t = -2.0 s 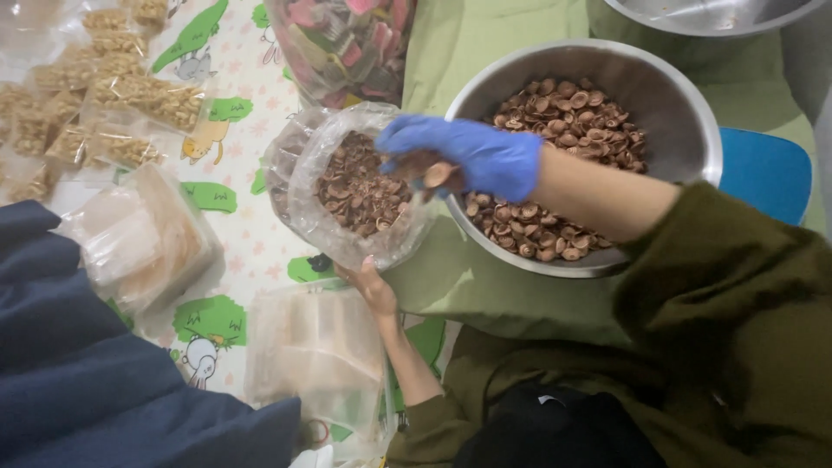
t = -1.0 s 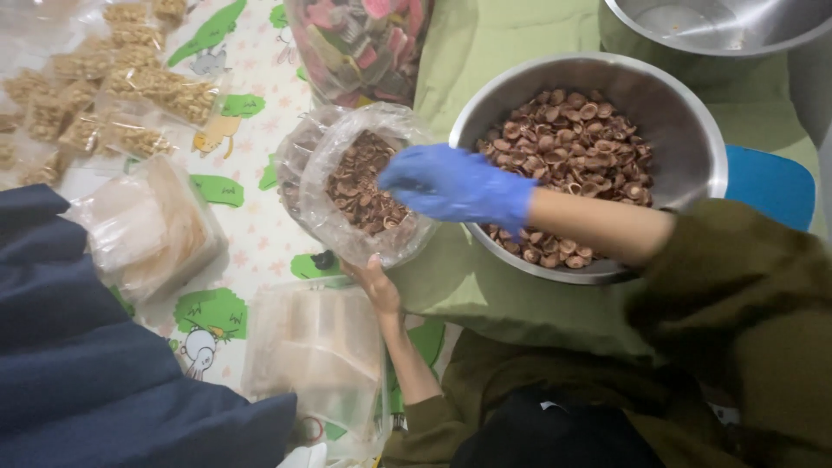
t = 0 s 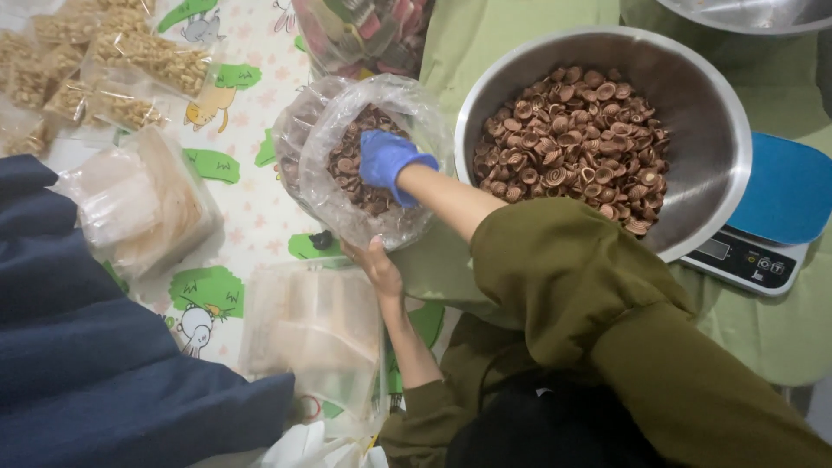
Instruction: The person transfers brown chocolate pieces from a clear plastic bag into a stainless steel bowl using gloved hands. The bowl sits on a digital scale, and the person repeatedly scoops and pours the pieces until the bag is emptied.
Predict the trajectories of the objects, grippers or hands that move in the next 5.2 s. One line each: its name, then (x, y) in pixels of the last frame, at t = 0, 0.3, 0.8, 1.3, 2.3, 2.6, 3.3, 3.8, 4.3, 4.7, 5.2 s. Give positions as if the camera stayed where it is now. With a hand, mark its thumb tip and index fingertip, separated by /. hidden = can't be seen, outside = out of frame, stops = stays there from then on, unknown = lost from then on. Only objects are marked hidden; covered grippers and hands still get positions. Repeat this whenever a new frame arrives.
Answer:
right hand: (368, 173)/(373, 166) (373, 164)/(375, 160) (372, 163)/(374, 151) (373, 163)/(373, 156) (366, 165)/(371, 144) (388, 160)/(386, 164) (350, 173)/(360, 169) (350, 199)/(332, 170) (357, 161)/(358, 153) (361, 219)/(347, 169) (369, 208)/(336, 176)

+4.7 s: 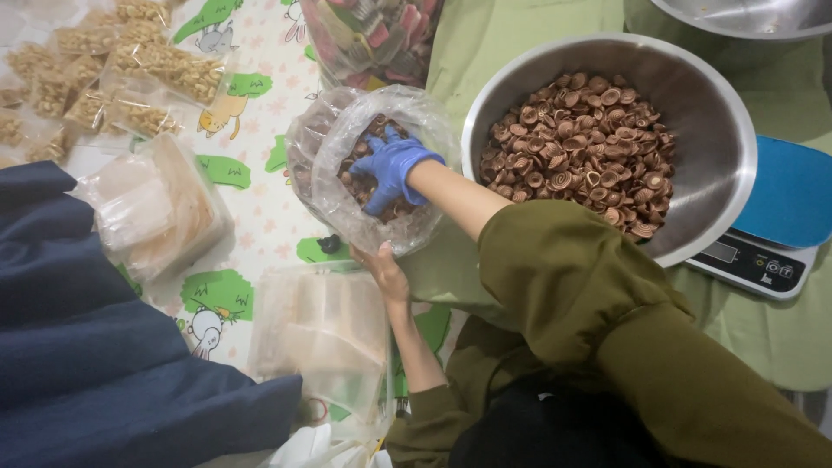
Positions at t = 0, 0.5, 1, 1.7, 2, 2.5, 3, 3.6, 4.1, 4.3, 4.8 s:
handful of brown chocolate pieces: hidden hidden hidden (387, 153) (500, 104) hidden hidden hidden hidden hidden hidden
right hand: (368, 219)/(354, 171) (376, 209)/(344, 177) (372, 201)/(354, 183) (366, 169)/(367, 158) (481, 133)/(478, 120) (530, 172)/(519, 127) (572, 189)/(549, 158) (408, 193)/(394, 172) (367, 197)/(358, 197) (352, 172)/(359, 164) (368, 181)/(360, 166)

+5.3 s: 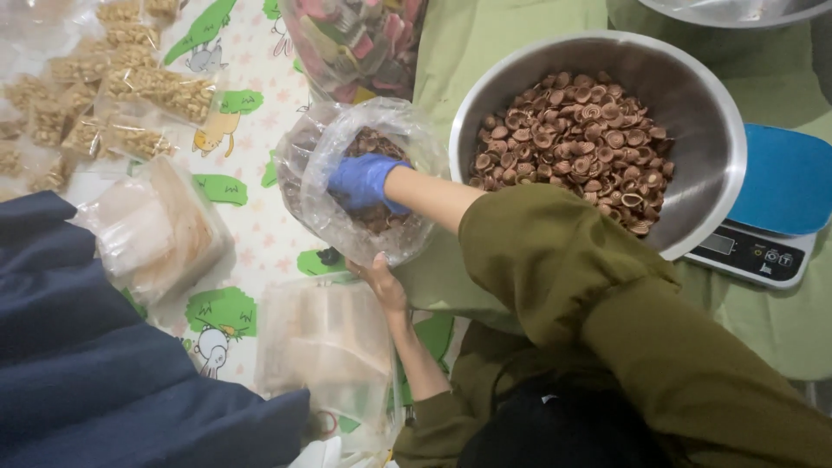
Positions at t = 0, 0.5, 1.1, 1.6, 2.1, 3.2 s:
handful of brown chocolate pieces: hidden hidden hidden (362, 153) (411, 143) hidden
right hand: (338, 205)/(335, 198) (376, 214)/(336, 161) (384, 225)/(362, 199) (339, 177)/(351, 157) (394, 156)/(388, 148) (536, 148)/(568, 166)

